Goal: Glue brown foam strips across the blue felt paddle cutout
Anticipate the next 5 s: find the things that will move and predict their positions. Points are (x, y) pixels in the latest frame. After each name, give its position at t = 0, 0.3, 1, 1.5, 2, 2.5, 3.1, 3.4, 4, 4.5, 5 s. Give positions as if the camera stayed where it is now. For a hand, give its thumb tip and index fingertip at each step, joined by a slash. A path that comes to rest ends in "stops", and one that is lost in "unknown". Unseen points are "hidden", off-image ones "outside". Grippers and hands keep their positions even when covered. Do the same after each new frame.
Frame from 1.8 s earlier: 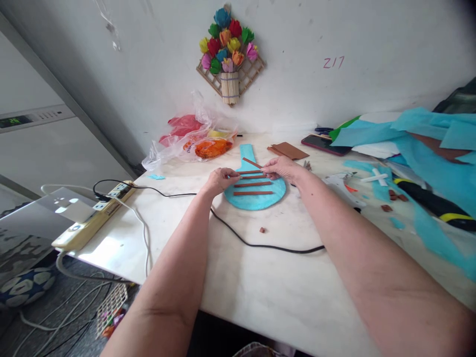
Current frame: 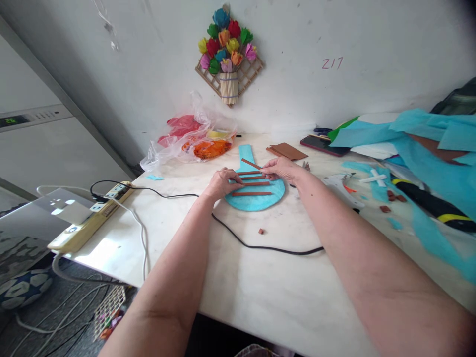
brown foam strip: (251, 164) (251, 164) (252, 165) (252, 164) (252, 164) (252, 164) (253, 161) (254, 162) (256, 160) stops
left hand: (243, 186)/(240, 184) (243, 183)/(241, 180) (244, 189)/(245, 185) (240, 185)/(244, 183) (242, 185)/(240, 185) (242, 186)/(239, 186) (231, 176)/(230, 176) (235, 180)/(235, 178) (235, 179)/(234, 178) (235, 177)/(234, 172) (237, 174)/(236, 173)

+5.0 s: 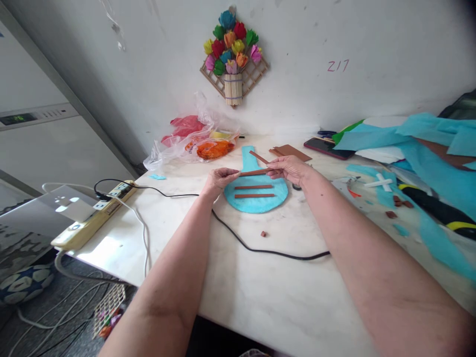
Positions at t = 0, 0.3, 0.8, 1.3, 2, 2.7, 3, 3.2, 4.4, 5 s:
brown foam strip: (260, 158) (260, 158) (260, 160) (259, 159) (256, 163) (254, 172) stops
left hand: (240, 175)/(239, 174) (239, 173)/(237, 181) (239, 171)/(233, 184) (239, 172)/(234, 183) (240, 177)/(239, 175) (240, 181)/(239, 179) (240, 182)/(239, 180) (240, 181)/(239, 179) (237, 180)/(236, 180) (231, 168)/(229, 167)
right hand: (267, 167)/(267, 166) (266, 167)/(266, 166) (266, 168)/(266, 168) (266, 169)/(266, 168) (264, 172)/(266, 169) (264, 178)/(265, 174) (265, 179)/(265, 175) stops

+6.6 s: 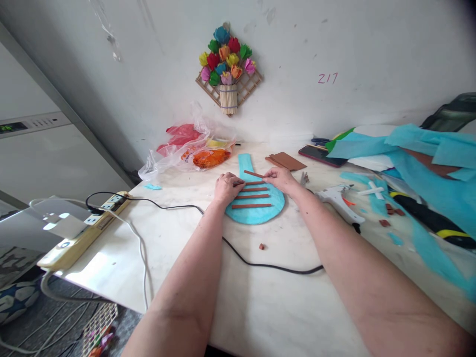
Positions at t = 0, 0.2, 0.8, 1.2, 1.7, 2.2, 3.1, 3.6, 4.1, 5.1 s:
brown foam strip: (254, 174) (254, 174) (272, 171) (265, 173) (265, 173) (265, 173) (265, 173) hidden hidden hidden
left hand: (244, 184)/(243, 183) (244, 185)/(243, 183) (244, 185)/(244, 183) (244, 185)/(244, 183) (240, 179)/(240, 180) (233, 179)/(225, 184) (234, 179)/(227, 184) (233, 177)/(223, 173) (232, 176)/(224, 172) (233, 175)/(231, 172)
right hand: (263, 180)/(264, 179) (263, 180)/(264, 179) (280, 172)/(280, 168) (262, 183)/(261, 181) (262, 183)/(261, 183) (264, 180)/(262, 178) (263, 181)/(269, 183) (264, 175)/(270, 176) (263, 174)/(268, 172) (264, 177)/(261, 173)

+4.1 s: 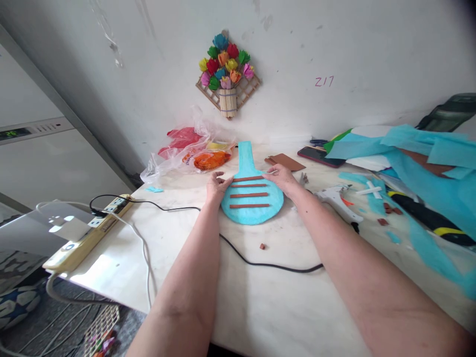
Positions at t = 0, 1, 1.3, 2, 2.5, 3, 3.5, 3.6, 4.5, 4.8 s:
left hand: (233, 178)/(224, 174) (233, 176)/(232, 174) (236, 179)/(234, 175) (235, 178)/(234, 177) (234, 176)/(232, 179) (234, 177)/(231, 180) (235, 179)/(232, 177) (234, 179)/(232, 177) (233, 178)/(229, 173) (233, 179)/(233, 180)

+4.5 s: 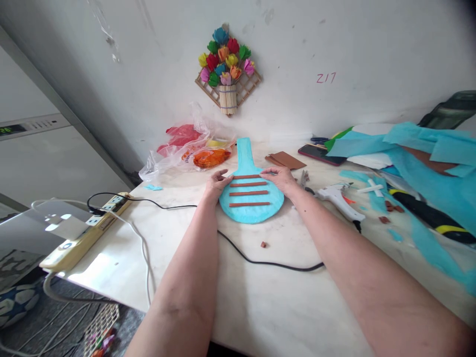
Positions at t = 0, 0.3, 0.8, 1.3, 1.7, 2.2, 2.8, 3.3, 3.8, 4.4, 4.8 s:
blue felt paddle cutout: (251, 192) (251, 193) (250, 192) (246, 184) stops
brown foam strip: (247, 177) (247, 176) (245, 176) (238, 171) stops
brown foam strip: (248, 184) (248, 185) (247, 185) (241, 178) stops
brown foam strip: (248, 193) (250, 194) (248, 193) (245, 184) stops
brown foam strip: (250, 204) (251, 205) (251, 204) (250, 193) stops
right hand: (261, 175)/(261, 174) (261, 175)/(261, 174) (263, 172)/(262, 168) (266, 170)/(265, 166) (258, 182)/(258, 181) (255, 188)/(256, 186) (254, 188)/(255, 187) (254, 189)/(255, 187) (254, 190)/(254, 186) (256, 188)/(255, 182) (263, 172)/(262, 170)

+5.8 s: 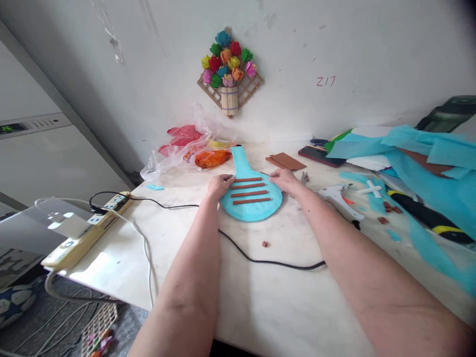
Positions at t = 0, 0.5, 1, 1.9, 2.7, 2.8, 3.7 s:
left hand: (235, 178)/(235, 179) (236, 180)/(234, 181) (235, 179)/(234, 179) (230, 182)/(227, 184) stops

